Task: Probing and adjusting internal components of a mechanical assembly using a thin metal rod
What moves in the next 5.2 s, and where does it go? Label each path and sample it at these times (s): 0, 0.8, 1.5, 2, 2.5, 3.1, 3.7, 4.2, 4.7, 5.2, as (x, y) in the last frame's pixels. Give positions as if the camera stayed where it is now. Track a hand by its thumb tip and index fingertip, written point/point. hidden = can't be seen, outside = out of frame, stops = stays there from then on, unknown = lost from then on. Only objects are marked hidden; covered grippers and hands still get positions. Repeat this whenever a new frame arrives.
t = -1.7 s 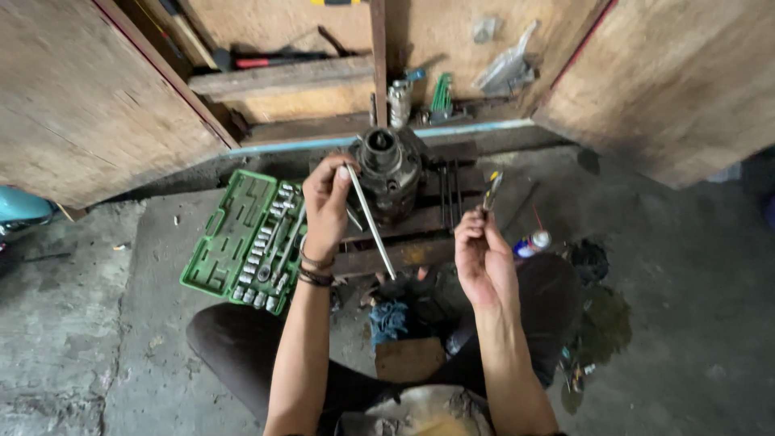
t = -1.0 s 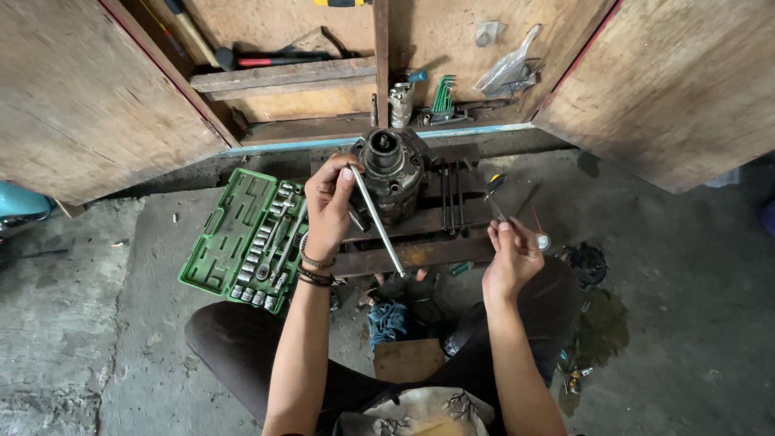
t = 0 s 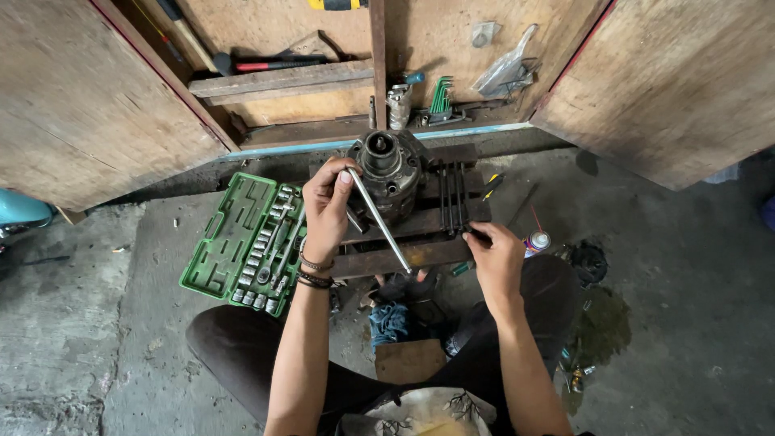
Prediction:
silver L-shaped hex wrench: (380, 222) (381, 222) (382, 222) (383, 222) (383, 221) (382, 220) (408, 234) (464, 249) (462, 259) (461, 260)
long dark bolt: (477, 235) (463, 195) (462, 195) (463, 195) (465, 194) (463, 194) (457, 186) stops
round metal compressor housing: (387, 176) (387, 176) (387, 176) (387, 176) (387, 176) (387, 176) (387, 176) (379, 171) (377, 169) (364, 169)
left hand: (349, 170)/(362, 174) (348, 171)/(361, 175) (348, 172)/(361, 176) (349, 172)/(361, 176) (348, 173)/(360, 177) (347, 172)/(359, 176) (379, 207)/(388, 195) (389, 206)/(330, 146) (366, 204)/(343, 138) (338, 199)/(334, 136)
right hand: (464, 236)/(469, 224) (462, 238)/(464, 221) (467, 238)/(465, 225) (465, 238)/(464, 224) (466, 238)/(464, 230) (468, 236)/(466, 221) (420, 248)/(403, 244) (469, 263)/(455, 261) (469, 276)/(455, 275) (471, 279)/(456, 279)

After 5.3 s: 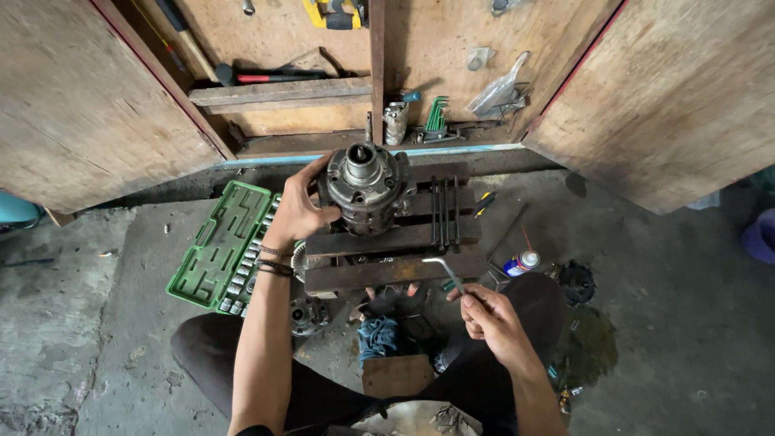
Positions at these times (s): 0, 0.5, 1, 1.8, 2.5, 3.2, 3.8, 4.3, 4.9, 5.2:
silver L-shaped hex wrench: (455, 281) (474, 219) (420, 149) (438, 185) (421, 215) (410, 231) (417, 243) (420, 234) (407, 219) (414, 227)
round metal compressor housing: (363, 188) (362, 187) (363, 184) (376, 193) (381, 201) stops
left hand: (336, 215)/(336, 153) (333, 207)/(339, 149) (335, 206)/(341, 147) (336, 203)/(353, 138) (370, 209)/(392, 194) (385, 206)/(405, 204) (387, 209)/(411, 204) (404, 228)/(404, 179) (409, 197)/(382, 139) (404, 204)/(397, 170)
right hand: (465, 301)/(451, 299) (474, 228)/(462, 237) (383, 214)/(415, 169) (395, 214)/(428, 198) (425, 218)/(436, 241) (406, 244)/(412, 257) (417, 263)/(415, 249) (431, 258)/(424, 238) (418, 263)/(417, 216) (403, 276)/(409, 228)

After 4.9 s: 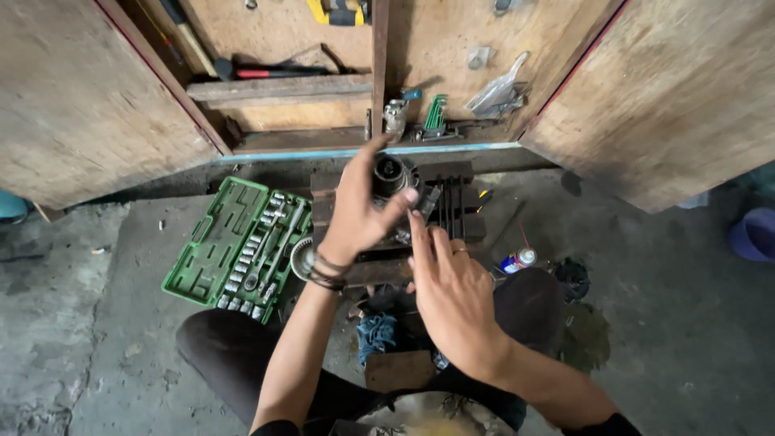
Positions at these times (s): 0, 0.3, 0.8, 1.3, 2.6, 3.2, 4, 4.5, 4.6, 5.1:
silver L-shaped hex wrench: (411, 216) (417, 223) (428, 236) (439, 248) (413, 168) (406, 158) (447, 215) (445, 212) (443, 215) (422, 234)
left hand: (413, 193)/(387, 136) (408, 201)/(401, 167) (413, 200)/(402, 167) (407, 199)/(399, 164) (382, 187)/(402, 154) (385, 195)/(386, 142) (395, 192)/(403, 178) (400, 196)/(408, 178) (402, 200)/(411, 181) (402, 202)/(407, 192)
right hand: (421, 260)/(421, 213) (407, 273)/(414, 224) (420, 255)/(419, 224) (362, 346)/(356, 341) (417, 135)/(426, 141) (400, 109)/(407, 128) (468, 217)/(466, 227) (461, 223)/(464, 222) (459, 226)/(462, 225) (429, 271)/(428, 247)

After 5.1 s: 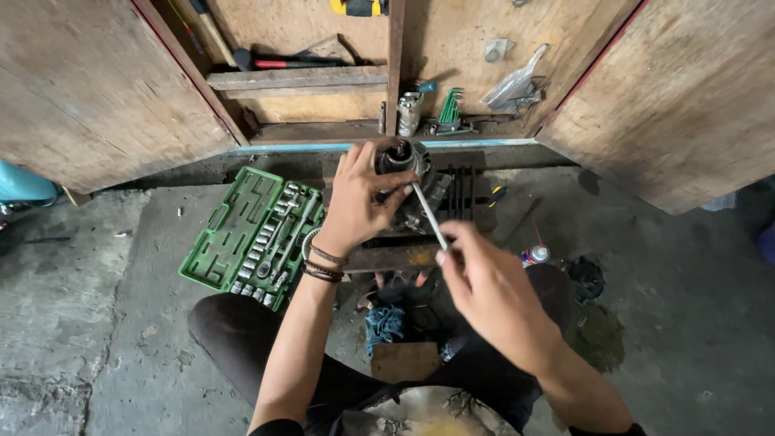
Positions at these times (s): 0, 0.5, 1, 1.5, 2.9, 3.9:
silver L-shaped hex wrench: (432, 220) (431, 230) (439, 145) (418, 143) (403, 224) (448, 164)
right hand: (438, 257)/(438, 233) (444, 289)/(429, 270) (463, 126)/(453, 119) (428, 108)/(413, 98) (388, 282)/(383, 263) (485, 154)/(486, 143)

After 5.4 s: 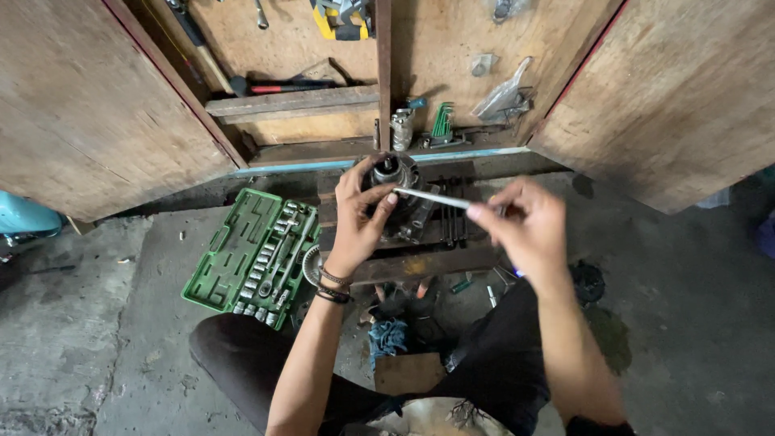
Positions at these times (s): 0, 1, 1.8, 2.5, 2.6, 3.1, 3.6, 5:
silver L-shaped hex wrench: (444, 200) (395, 244) (413, 160) (402, 153) (408, 151) (424, 225) (392, 246) (400, 153)
left hand: (398, 197)/(405, 189) (400, 204)/(410, 202) (401, 203)/(405, 191) (402, 199)/(406, 186) (395, 195)/(402, 184) (395, 199)/(403, 196) (398, 206)/(407, 204) (404, 202)/(404, 193)
right hand: (471, 210)/(489, 206) (372, 283)/(392, 288) (421, 126)/(422, 109) (404, 108)/(407, 100) (422, 106)/(422, 101) (433, 247)/(450, 248) (375, 284)/(389, 297) (398, 115)/(404, 105)

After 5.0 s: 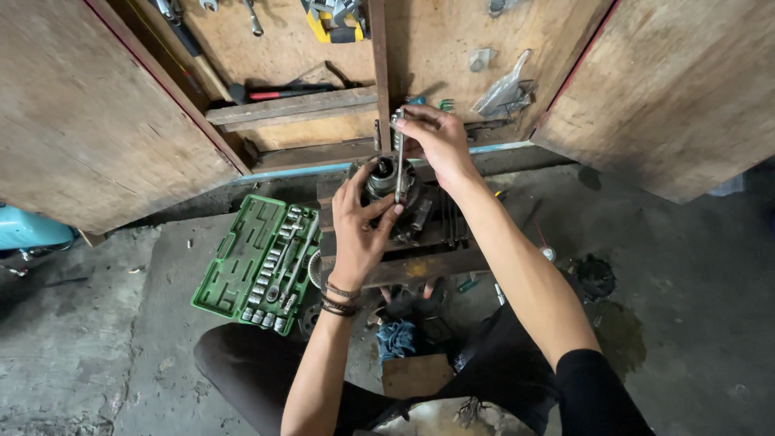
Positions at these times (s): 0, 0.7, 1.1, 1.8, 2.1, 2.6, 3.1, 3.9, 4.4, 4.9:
silver L-shaped hex wrench: (400, 157) (429, 167) (428, 237) (392, 250) (392, 251) (402, 253) (430, 177) (398, 160) (437, 213) (403, 249)
right hand: (396, 119)/(403, 108) (463, 131)/(474, 125) (433, 264)/(459, 272) (373, 291)/(390, 304) (372, 293)/(389, 309) (390, 299)/(405, 309) (463, 147)/(467, 140) (401, 115)/(399, 106) (469, 223)/(491, 228) (399, 290)/(408, 295)

